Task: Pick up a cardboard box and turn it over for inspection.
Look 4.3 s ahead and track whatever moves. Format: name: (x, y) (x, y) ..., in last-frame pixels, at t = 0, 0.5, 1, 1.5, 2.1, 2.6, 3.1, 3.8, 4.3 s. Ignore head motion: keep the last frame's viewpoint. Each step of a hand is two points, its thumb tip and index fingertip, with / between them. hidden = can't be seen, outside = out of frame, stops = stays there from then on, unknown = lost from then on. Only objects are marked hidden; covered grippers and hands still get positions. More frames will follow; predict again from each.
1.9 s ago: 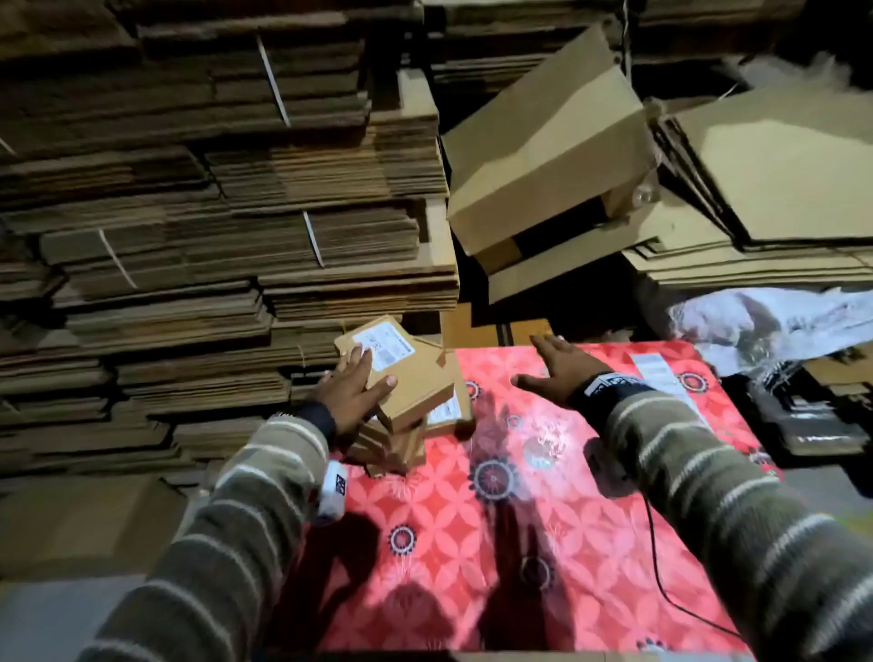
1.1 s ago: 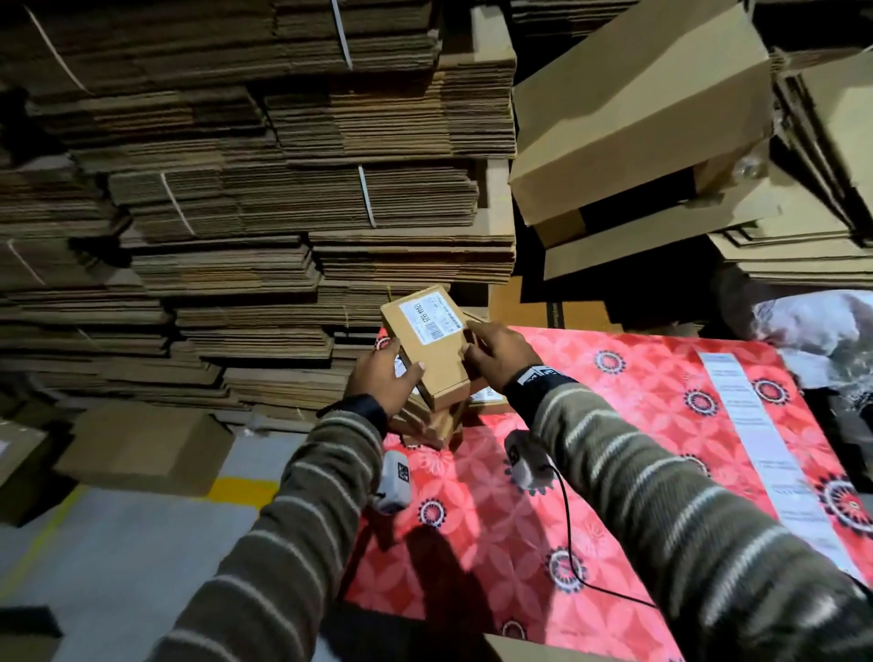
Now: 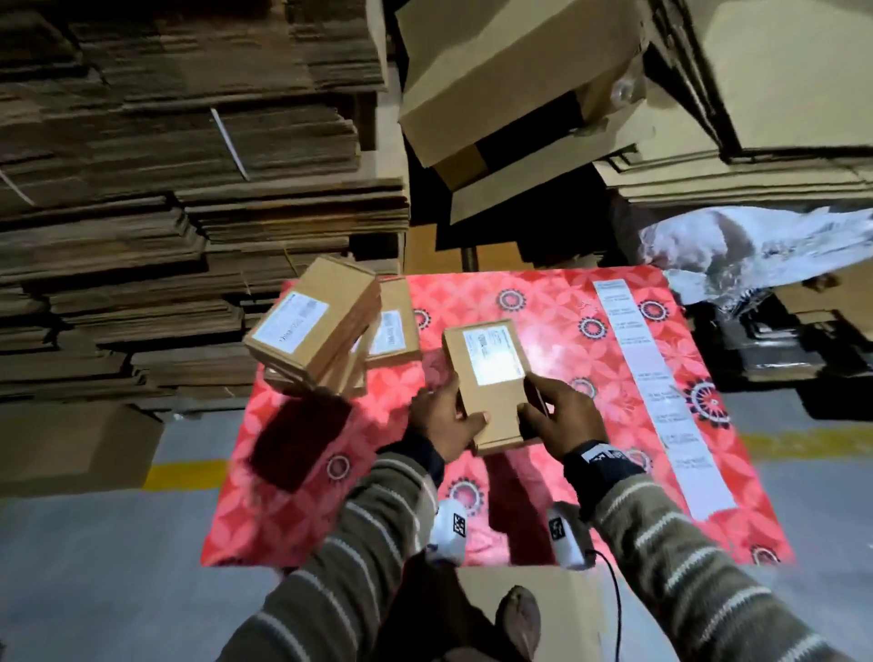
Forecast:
small cardboard box with barcode label: (491, 384) (499, 441) (502, 441) (499, 441) (503, 435) (514, 398) (515, 426) (502, 436) (505, 438)
left hand: (489, 416)/(477, 378) (489, 489)/(481, 439) (471, 450)/(453, 410) (475, 431)/(464, 392) (466, 444)/(451, 398) (482, 404)/(459, 366) (471, 434)/(456, 413) (462, 469)/(452, 432) (483, 443)/(468, 396)
right hand: (523, 410)/(523, 377) (530, 473)/(526, 438) (543, 473)/(551, 445) (542, 484)/(546, 469) (543, 440)/(555, 411) (565, 409)/(565, 389) (555, 455)/(562, 435) (551, 439)/(551, 408) (546, 465)/(538, 440)

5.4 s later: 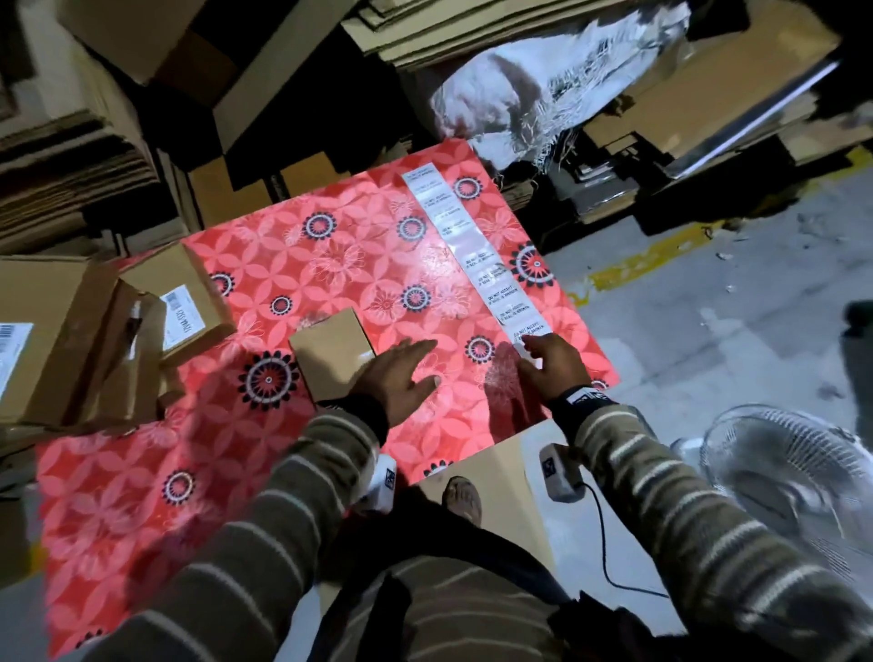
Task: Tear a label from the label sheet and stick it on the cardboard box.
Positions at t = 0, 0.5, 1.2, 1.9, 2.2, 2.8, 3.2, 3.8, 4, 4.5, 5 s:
small cardboard box with barcode label: (334, 356) (334, 356) (334, 356) (334, 356) (334, 356) (334, 356) (345, 363) (343, 373) (336, 372) (327, 373) (324, 371)
white printed seal label: (525, 332) (522, 330) (512, 314) (537, 298) (545, 284) (534, 279) (447, 317) (381, 346) (379, 344) (370, 349) (358, 353)
left hand: (439, 376)/(433, 338) (468, 365)/(468, 331) (515, 380)/(509, 342) (516, 381)/(516, 347) (519, 389)/(525, 348) (513, 375)/(514, 342) (403, 400)/(391, 370) (353, 397)/(348, 352) stops
right hand: (517, 359)/(525, 344) (523, 345)/(527, 340) (509, 328)/(515, 322) (530, 301)/(537, 306) (539, 290)/(551, 305) (541, 286)/(543, 287) (457, 317)/(465, 318) (376, 347)/(395, 357) (372, 345)/(391, 360) (369, 349)/(379, 363) (362, 365)/(366, 361)

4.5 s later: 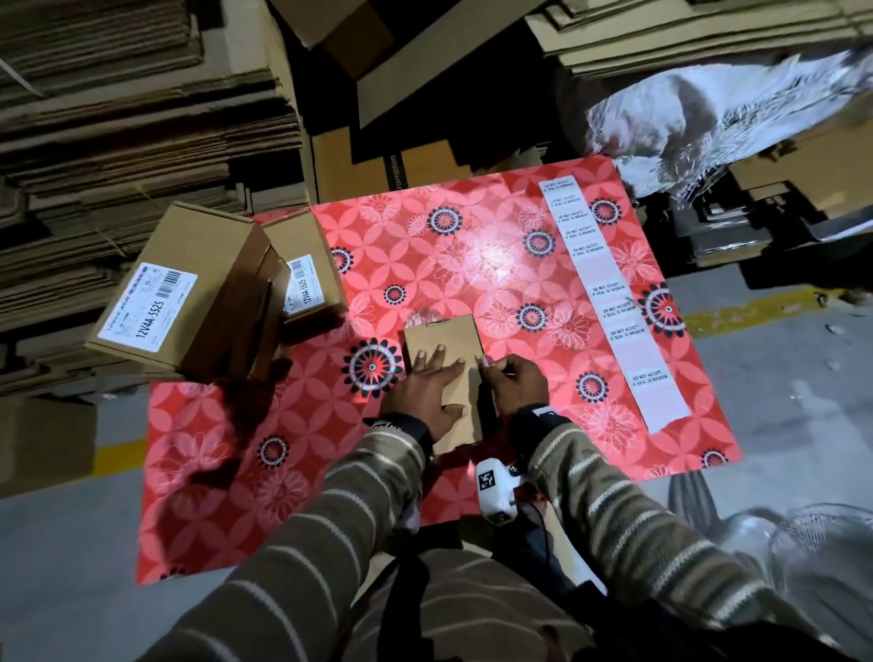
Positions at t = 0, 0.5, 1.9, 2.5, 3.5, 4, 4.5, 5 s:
white printed seal label: (490, 364) (477, 366) (477, 370) stops
left hand: (461, 406)/(462, 356) (458, 409)/(464, 358) (462, 408)/(447, 340) (464, 408)/(446, 340) (459, 412)/(451, 347) stops
right hand: (486, 363)/(494, 380) (478, 379)/(482, 375) (472, 383)/(488, 373) (482, 371)/(483, 372) (493, 398)/(474, 379) (490, 405)/(473, 385) (472, 412)/(475, 369) (467, 390)/(469, 375)

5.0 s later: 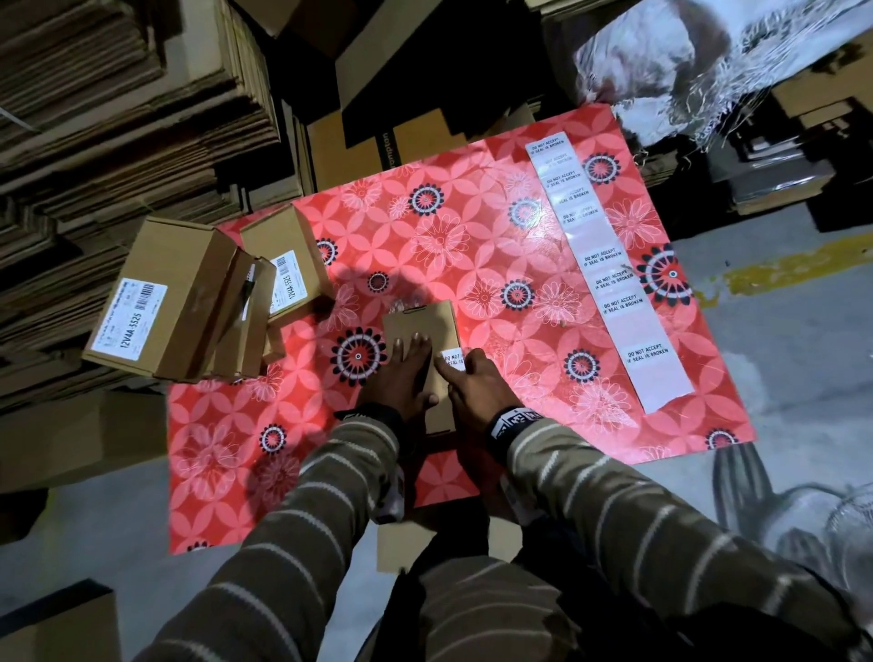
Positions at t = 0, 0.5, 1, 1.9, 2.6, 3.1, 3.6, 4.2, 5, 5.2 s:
small cardboard box with barcode label: (423, 367) (424, 368) (429, 369) (433, 376) (449, 363) (449, 342) (454, 332) (460, 359) (457, 287) (455, 222)
white printed seal label: (453, 359) (446, 361) (452, 360) (454, 359) (453, 335) (451, 316) (453, 335) hidden hidden hidden
left hand: (434, 397)/(426, 336) (433, 397)/(424, 336) (428, 392)/(401, 319) (441, 336)/(460, 305) (409, 359)/(398, 324) (401, 331)/(390, 317) (394, 344)/(379, 320) (405, 407)/(401, 384) (410, 319)/(394, 274) (414, 257)/(391, 214)
right hand: (443, 376)/(449, 360) (456, 373)/(449, 337) (464, 385)/(463, 344) (467, 420)/(467, 416) (502, 342)/(509, 311) (501, 318)/(510, 300) (508, 343)/(525, 306) (513, 394)/(517, 362) (501, 291)/(509, 247) (503, 214)/(510, 194)

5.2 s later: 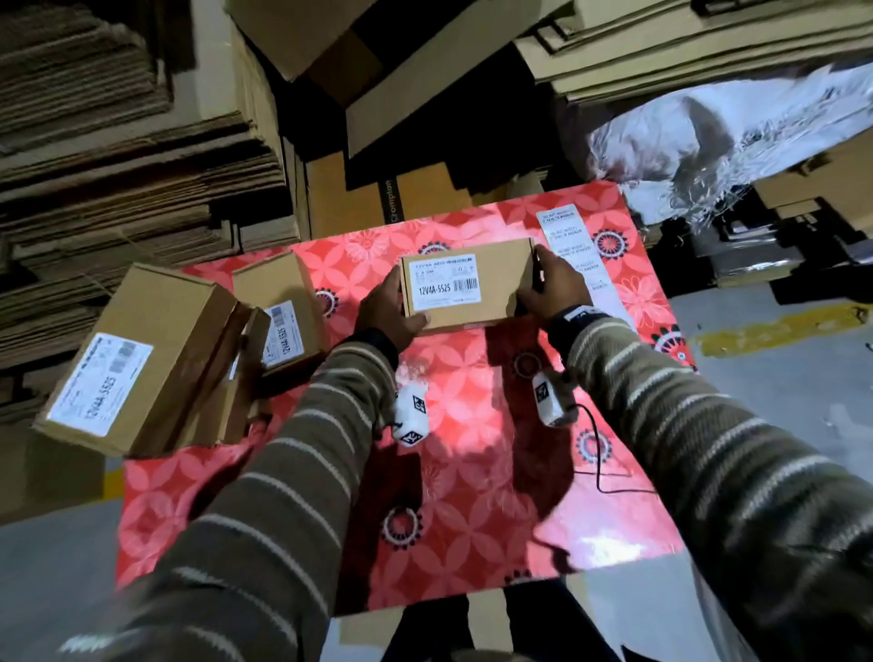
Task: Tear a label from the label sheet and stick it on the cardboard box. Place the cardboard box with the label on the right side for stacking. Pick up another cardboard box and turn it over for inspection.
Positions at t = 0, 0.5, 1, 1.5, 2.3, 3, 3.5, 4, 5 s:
small cardboard box with barcode label: (468, 285) (462, 235) stops
small cardboard box with barcode label: (134, 360) (134, 360) (134, 360) (134, 360) (138, 357) (149, 353) (155, 373) (220, 363) (434, 434)
left hand: (427, 320)/(404, 273) (425, 272)/(404, 228) (427, 264)/(404, 228) (339, 361)/(308, 322) (90, 449)/(24, 420) (72, 412)/(55, 387) (115, 425)/(79, 374) (195, 433)/(172, 372) (416, 486)/(402, 429)
right hand: (522, 285)/(528, 265) (514, 235)/(512, 212) (510, 234)/(515, 205) (380, 303)/(377, 265) (209, 326)/(208, 265) (164, 339)/(212, 309) (170, 387)/(190, 328) (248, 392)/(248, 337) (471, 472)/(464, 416)

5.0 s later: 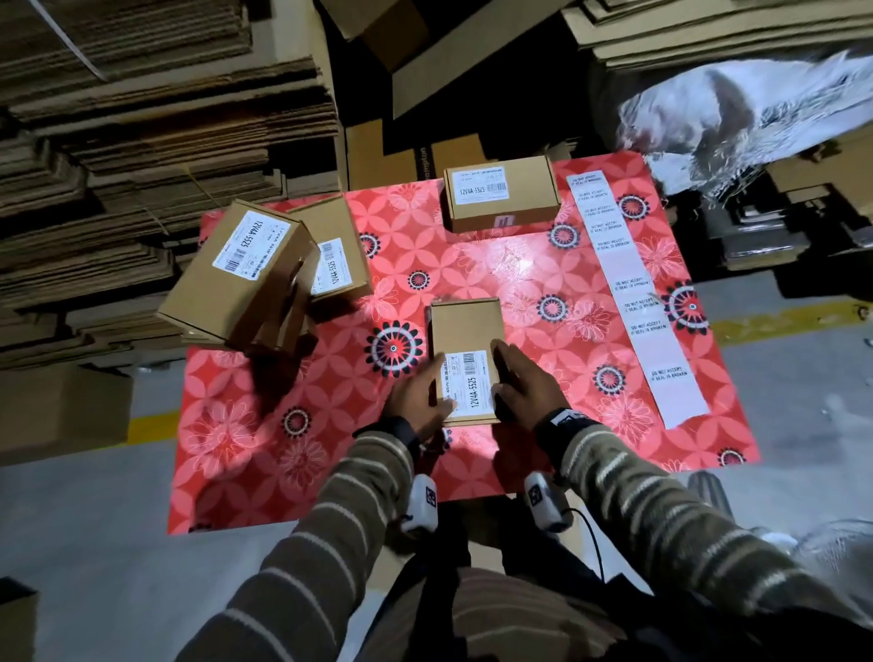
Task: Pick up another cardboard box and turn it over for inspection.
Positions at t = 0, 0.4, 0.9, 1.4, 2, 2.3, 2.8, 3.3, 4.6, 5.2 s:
small cardboard box with barcode label: (468, 360) (472, 362) (473, 360) (462, 359) (468, 360) (469, 360) (474, 371) (479, 370) (482, 371) (494, 335)
left hand: (451, 402)/(439, 354) (454, 335)/(452, 290) (434, 343)/(432, 308) (420, 389)/(402, 330) (418, 378)/(397, 324) (424, 383)/(406, 327) (422, 403)/(409, 402) (453, 398)/(455, 342) (445, 360)/(435, 325) (437, 351)/(421, 333)
right hand: (502, 391)/(497, 342) (513, 412)/(528, 381) (514, 394)/(525, 375) (515, 365)/(521, 325) (524, 375)/(534, 336) (522, 381)/(531, 351) (532, 348)/(534, 324) (496, 396)/(503, 357) (535, 377)/(550, 348) (549, 370)/(553, 344)

